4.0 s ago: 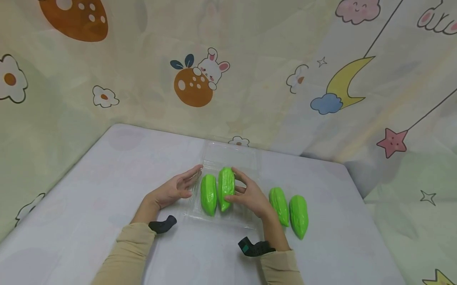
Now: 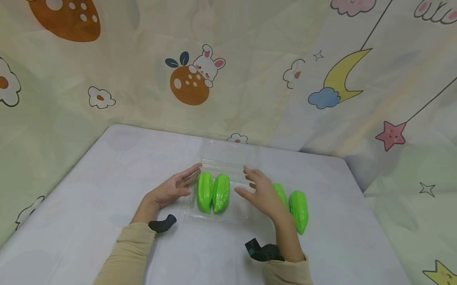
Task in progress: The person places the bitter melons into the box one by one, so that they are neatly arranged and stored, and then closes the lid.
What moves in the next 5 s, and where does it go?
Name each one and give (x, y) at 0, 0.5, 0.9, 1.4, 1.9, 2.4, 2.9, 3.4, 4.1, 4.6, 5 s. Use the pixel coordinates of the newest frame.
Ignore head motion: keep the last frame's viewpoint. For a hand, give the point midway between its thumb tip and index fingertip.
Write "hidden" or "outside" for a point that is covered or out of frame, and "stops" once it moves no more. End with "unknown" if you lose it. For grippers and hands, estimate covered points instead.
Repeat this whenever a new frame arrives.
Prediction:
right hand: (241, 178) (286, 173) (309, 184) (304, 200) (304, 208) (304, 211) (302, 210) (300, 208) (299, 206) stops

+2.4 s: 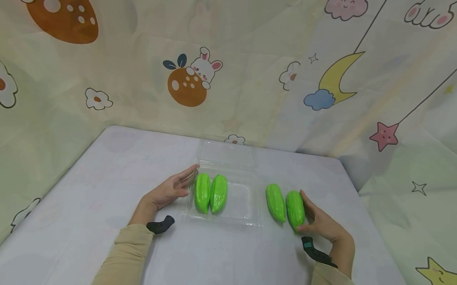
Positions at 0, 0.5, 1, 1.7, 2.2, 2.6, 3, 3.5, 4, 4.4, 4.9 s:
green bitter melon: (296, 211) (295, 209) (293, 208) (292, 206) (292, 205) (292, 205) (293, 205) (293, 203) (294, 201) (295, 199) (289, 196)
right hand: (300, 211) (299, 210) (297, 207) (296, 205) (296, 204) (296, 204) (296, 203) (298, 202) (299, 200) (299, 198) (293, 196)

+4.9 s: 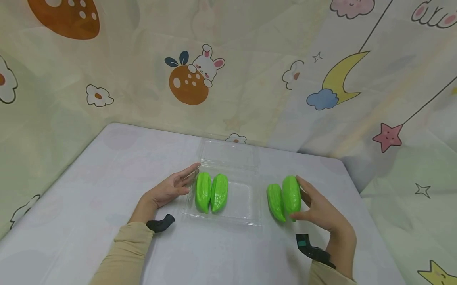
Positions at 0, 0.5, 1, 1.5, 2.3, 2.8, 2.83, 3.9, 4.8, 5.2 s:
green bitter melon: (291, 197) (282, 195) (271, 192) (261, 192) (248, 191) (245, 191) (245, 191) (238, 193) stops
right hand: (295, 196) (284, 194) (273, 193) (264, 192) (251, 191) (248, 191) (248, 191) (240, 192) stops

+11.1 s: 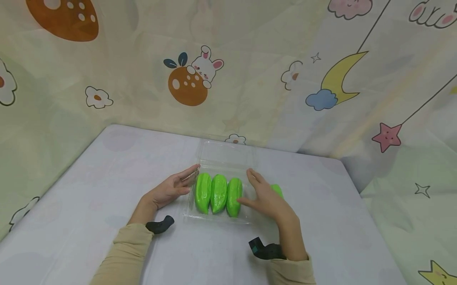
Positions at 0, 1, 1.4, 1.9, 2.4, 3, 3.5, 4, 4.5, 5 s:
right hand: (245, 186) (272, 183) (279, 190) (282, 198) (282, 201) (280, 200) (280, 198) (280, 195) unknown

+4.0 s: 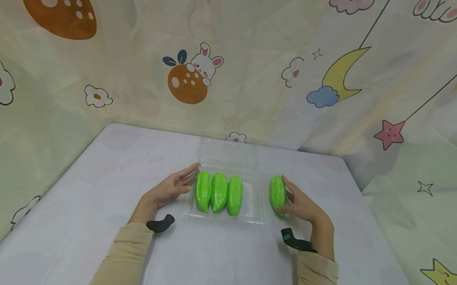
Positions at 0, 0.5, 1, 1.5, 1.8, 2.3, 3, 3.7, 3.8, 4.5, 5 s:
green bitter melon: (278, 196) (279, 194) (281, 192) (282, 190) (283, 188) (283, 186) (277, 182) (267, 183) (265, 183) (257, 182) (253, 185)

